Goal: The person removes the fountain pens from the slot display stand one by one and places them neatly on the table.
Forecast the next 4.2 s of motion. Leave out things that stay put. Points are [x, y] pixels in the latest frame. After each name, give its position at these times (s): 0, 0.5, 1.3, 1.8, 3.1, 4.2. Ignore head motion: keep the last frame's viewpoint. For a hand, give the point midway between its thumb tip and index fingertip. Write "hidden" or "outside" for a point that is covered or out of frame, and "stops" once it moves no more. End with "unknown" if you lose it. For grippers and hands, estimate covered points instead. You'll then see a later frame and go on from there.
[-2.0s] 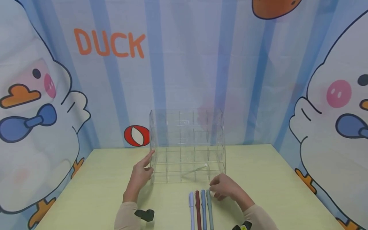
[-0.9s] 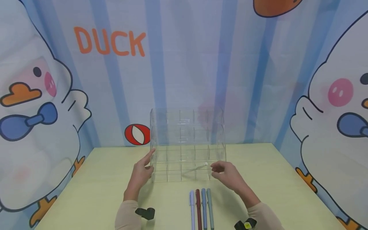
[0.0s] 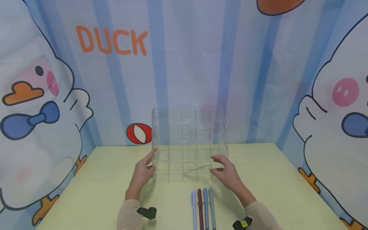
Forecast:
white fountain pen: [198, 169] [198, 169] [198, 169] [199, 168] [205, 161] [218, 155]
right hand: [208, 159] [204, 158] [199, 161] [199, 162] [208, 155] [221, 144]

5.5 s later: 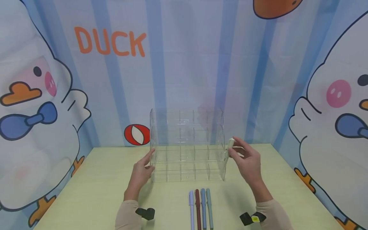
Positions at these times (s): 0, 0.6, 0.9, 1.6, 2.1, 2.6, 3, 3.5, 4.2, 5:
white fountain pen: [228, 155] [228, 160] [230, 166] [231, 183] [232, 191] [228, 200] [223, 204] [220, 207] [217, 207] [216, 207]
right hand: [227, 142] [226, 143] [226, 146] [223, 161] [222, 169] [219, 177] [216, 180] [214, 183] [212, 183] [211, 185]

